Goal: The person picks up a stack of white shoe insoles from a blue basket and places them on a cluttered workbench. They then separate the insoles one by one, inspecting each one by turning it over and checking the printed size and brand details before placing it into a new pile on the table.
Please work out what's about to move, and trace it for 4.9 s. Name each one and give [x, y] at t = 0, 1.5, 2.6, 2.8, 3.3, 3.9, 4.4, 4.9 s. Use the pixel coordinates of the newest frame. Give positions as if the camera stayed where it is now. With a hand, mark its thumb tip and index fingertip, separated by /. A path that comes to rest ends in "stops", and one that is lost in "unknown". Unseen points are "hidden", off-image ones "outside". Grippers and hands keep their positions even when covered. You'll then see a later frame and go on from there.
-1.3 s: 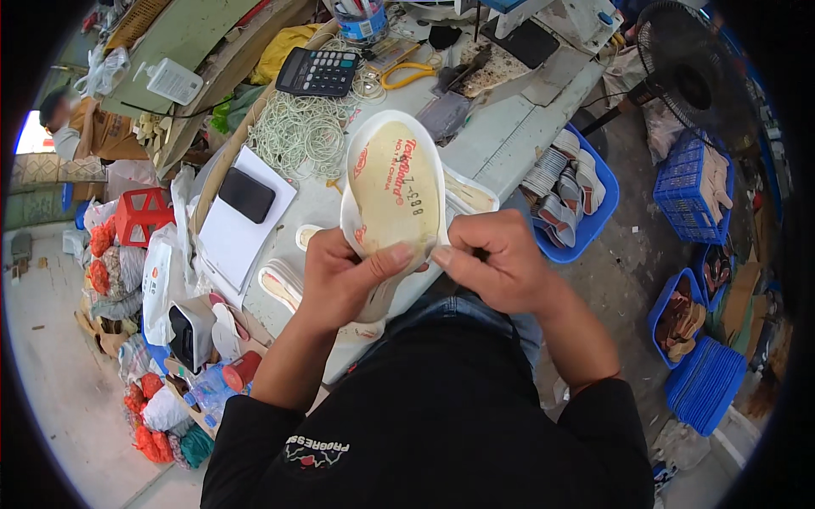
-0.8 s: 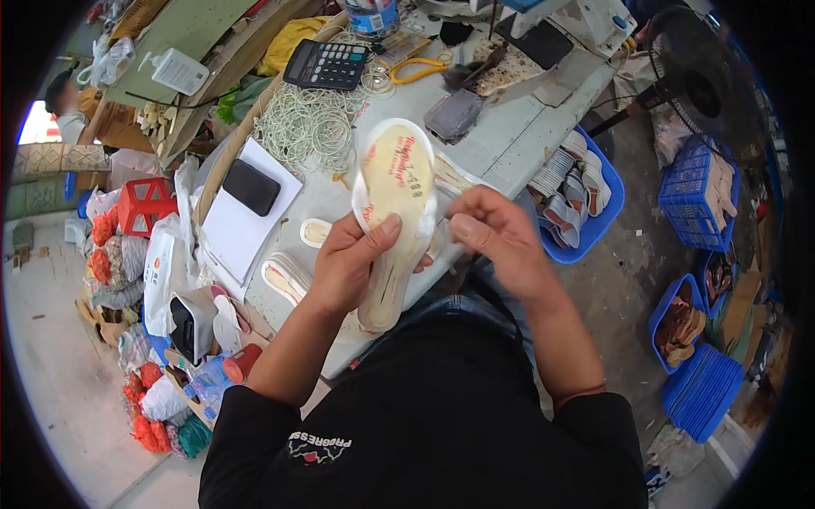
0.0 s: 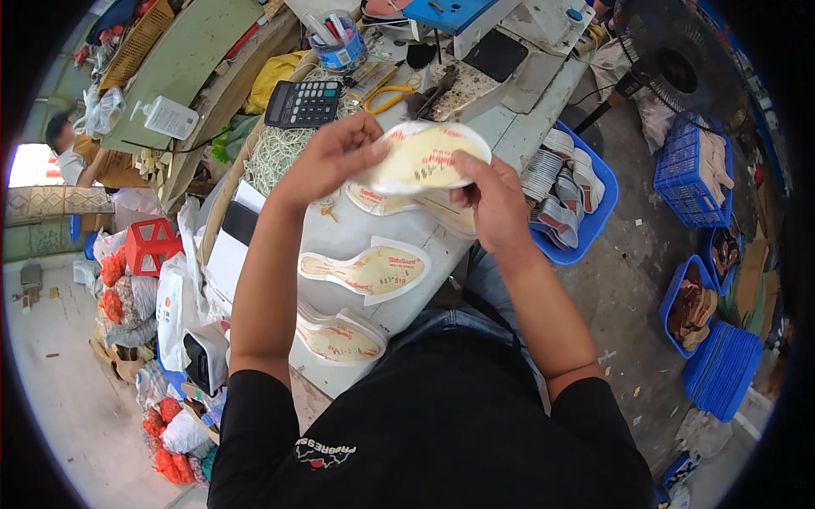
cream insole with white edging: [410, 159] [412, 180] [392, 204] stops
cream insole with white edging: [365, 270] [365, 270] [362, 279] [361, 277] [374, 291] [384, 271] [373, 254] [366, 231]
left hand: [385, 152]/[378, 153] [403, 154]/[413, 156] [342, 287]/[348, 263] [341, 288]/[348, 262] [373, 293]/[374, 264] [386, 277]/[387, 259] [378, 264]/[390, 245] [369, 242]/[383, 222]
right hand: [457, 162]/[442, 158] [440, 180]/[430, 210] [400, 272]/[405, 230] [395, 277]/[397, 241] [393, 251]/[397, 255] [425, 260]/[432, 231] [422, 276]/[431, 282] [418, 276]/[424, 262]

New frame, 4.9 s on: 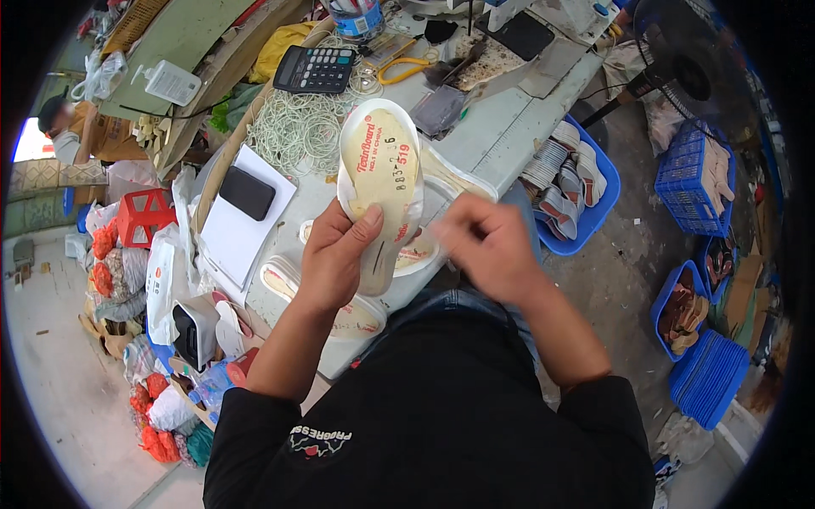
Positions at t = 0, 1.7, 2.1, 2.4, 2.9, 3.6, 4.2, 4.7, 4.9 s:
cream insole with white edging: [381, 193] [397, 165] [430, 152] [416, 143] [417, 160] [397, 155] stops
cream insole with white edging: [405, 252] [405, 252] [405, 252] [405, 252] [370, 247] [390, 260] [389, 219] [398, 229] [402, 238]
left hand: [381, 207]/[395, 188] [379, 156]/[391, 151] [423, 124]/[434, 126] [402, 122]/[413, 141] [352, 270]/[361, 231] [383, 263]/[382, 231] [383, 247]/[381, 231] [415, 239]/[431, 224] [427, 235]/[448, 222]
right hand: [430, 247]/[435, 233] [431, 94]/[456, 121] [464, 151]/[452, 184] [434, 179]/[442, 169] [447, 194]/[456, 150] [411, 219]/[417, 222] [430, 226]/[442, 188] [446, 219]/[431, 217] [462, 206]/[444, 205]

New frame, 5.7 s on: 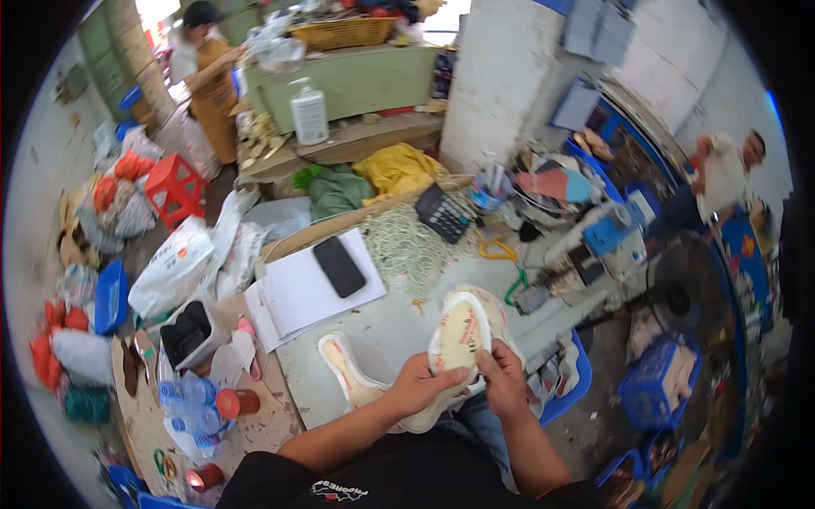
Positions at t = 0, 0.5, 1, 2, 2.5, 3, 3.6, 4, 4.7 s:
cream insole with white edging: [451, 359] [493, 376] [535, 386] [497, 358] [493, 357] [508, 311] [485, 284] [486, 311] [509, 307]
left hand: [465, 373]/[471, 364] [486, 396]/[486, 382] [538, 400]/[533, 389] [495, 377]/[498, 368] [490, 363]/[493, 364] [501, 294]/[492, 290] [477, 267]/[475, 268] [479, 297]/[477, 301] [513, 291]/[510, 295]
right hand: [487, 348]/[476, 352] [511, 379]/[500, 389] [548, 386]/[536, 395] [507, 386]/[513, 387] [504, 369]/[494, 364] [537, 321]/[524, 316] [520, 289]/[528, 314] [526, 287]/[530, 313] [521, 322]/[507, 337]

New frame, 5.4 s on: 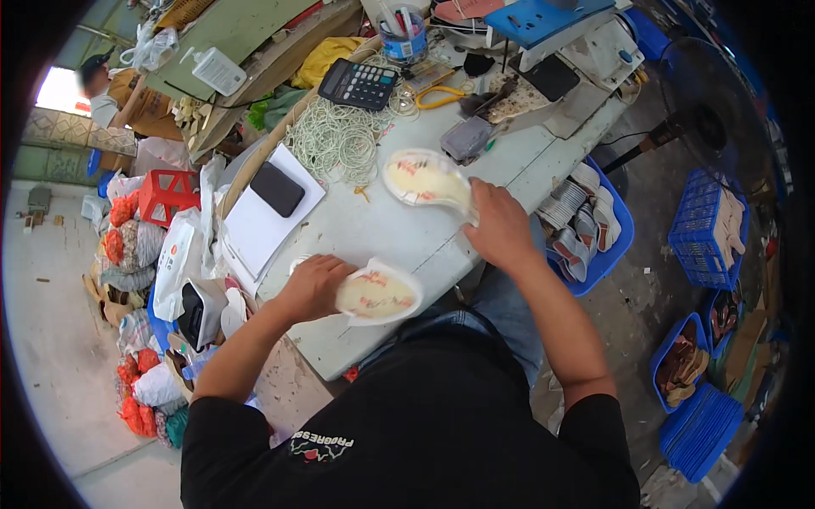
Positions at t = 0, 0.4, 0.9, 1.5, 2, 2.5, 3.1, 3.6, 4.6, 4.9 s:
cream insole with white edging: [362, 290] [395, 280] [413, 272] [485, 249] [451, 254] [425, 222] [423, 218] [443, 208] [484, 184] [504, 123]
left hand: [350, 304]/[356, 273] [360, 295]/[372, 262] [348, 289]/[359, 250] [432, 265]/[435, 230] [433, 270]/[429, 239] [422, 249]/[418, 235] [411, 239]/[431, 223] [432, 259]/[434, 237] [421, 200]/[408, 197] [432, 138]/[425, 138]
right hand: [470, 226]/[475, 185] [464, 225]/[470, 184] [433, 262]/[438, 232] [472, 264]/[469, 248] [456, 225]/[457, 232] [466, 246]/[475, 216] [455, 248]/[451, 263] [461, 270]/[476, 272] [487, 196]/[471, 201] [498, 154]/[481, 153]

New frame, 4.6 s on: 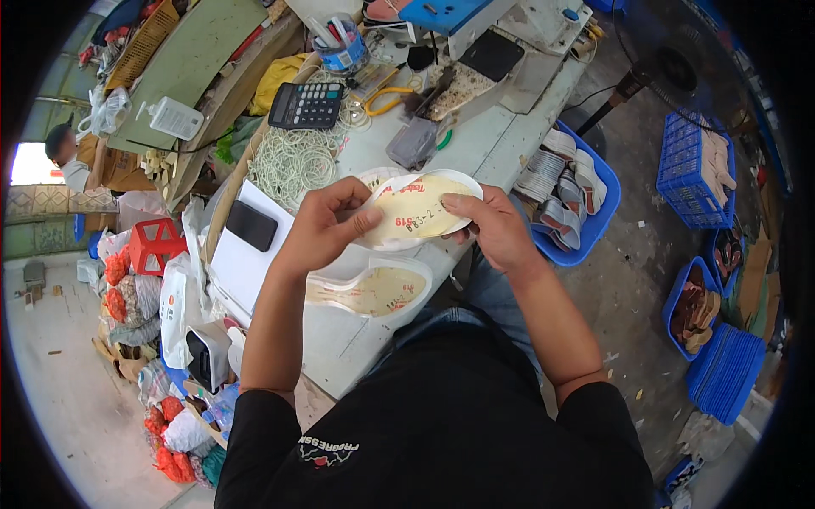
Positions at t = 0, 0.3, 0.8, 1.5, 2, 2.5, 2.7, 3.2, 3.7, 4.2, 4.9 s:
cream insole with white edging: [401, 215] [402, 154] [364, 149] [420, 182] [368, 203] [357, 275] [350, 249] [378, 198] [372, 229] [376, 214] [389, 198]
stack of white-edged insoles: [403, 204] [403, 204] [403, 204] [403, 204] [403, 204] [403, 204] [403, 204] [403, 204] [405, 218] [404, 209] [448, 207]
left hand: [381, 214]/[369, 212] [380, 148]/[375, 148] [338, 147]/[342, 150] [401, 186]/[410, 181] [363, 180]/[377, 174] [395, 267]/[404, 241] [359, 245]/[372, 231] [366, 317]/[348, 271] [352, 312]/[354, 282] [350, 311]/[352, 284] [372, 299]/[369, 271]
right hand: [447, 196]/[432, 203] [450, 150]/[434, 151] [399, 138]/[440, 160] [428, 154]/[439, 184] [418, 212]/[427, 240] [417, 241]/[415, 225] [411, 274]/[416, 219] [432, 218]/[434, 173] [413, 246]/[417, 210] [411, 226]/[425, 189] [401, 274]/[400, 272]

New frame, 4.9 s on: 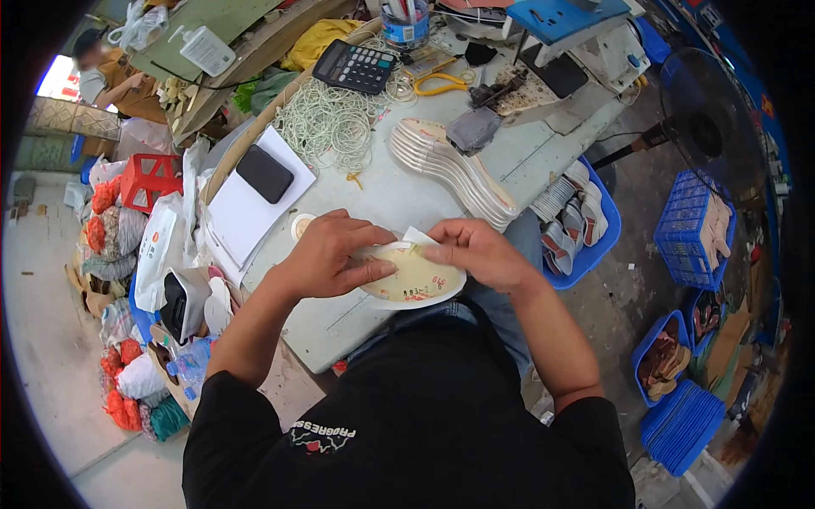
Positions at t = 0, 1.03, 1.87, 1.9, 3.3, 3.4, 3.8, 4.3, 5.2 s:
cream insole with white edging: [395, 270] [422, 241] [441, 212] [442, 212] [456, 138] [454, 135] [424, 124] [439, 174] [377, 220]
left hand: [389, 273]/[391, 244] [417, 241]/[427, 227] [434, 261]/[439, 237] [440, 259]/[442, 237] [436, 123]/[426, 124] [432, 118]/[424, 119] [397, 114]/[396, 115] [422, 162]/[428, 160] [349, 192]/[361, 189]
right hand: [425, 254]/[422, 253] [434, 231]/[429, 210] [466, 266]/[483, 266] [467, 265]/[483, 264] [496, 148]/[480, 143] [489, 146]/[475, 141] [456, 120]/[487, 153] [467, 120]/[488, 152] [459, 194]/[498, 147]

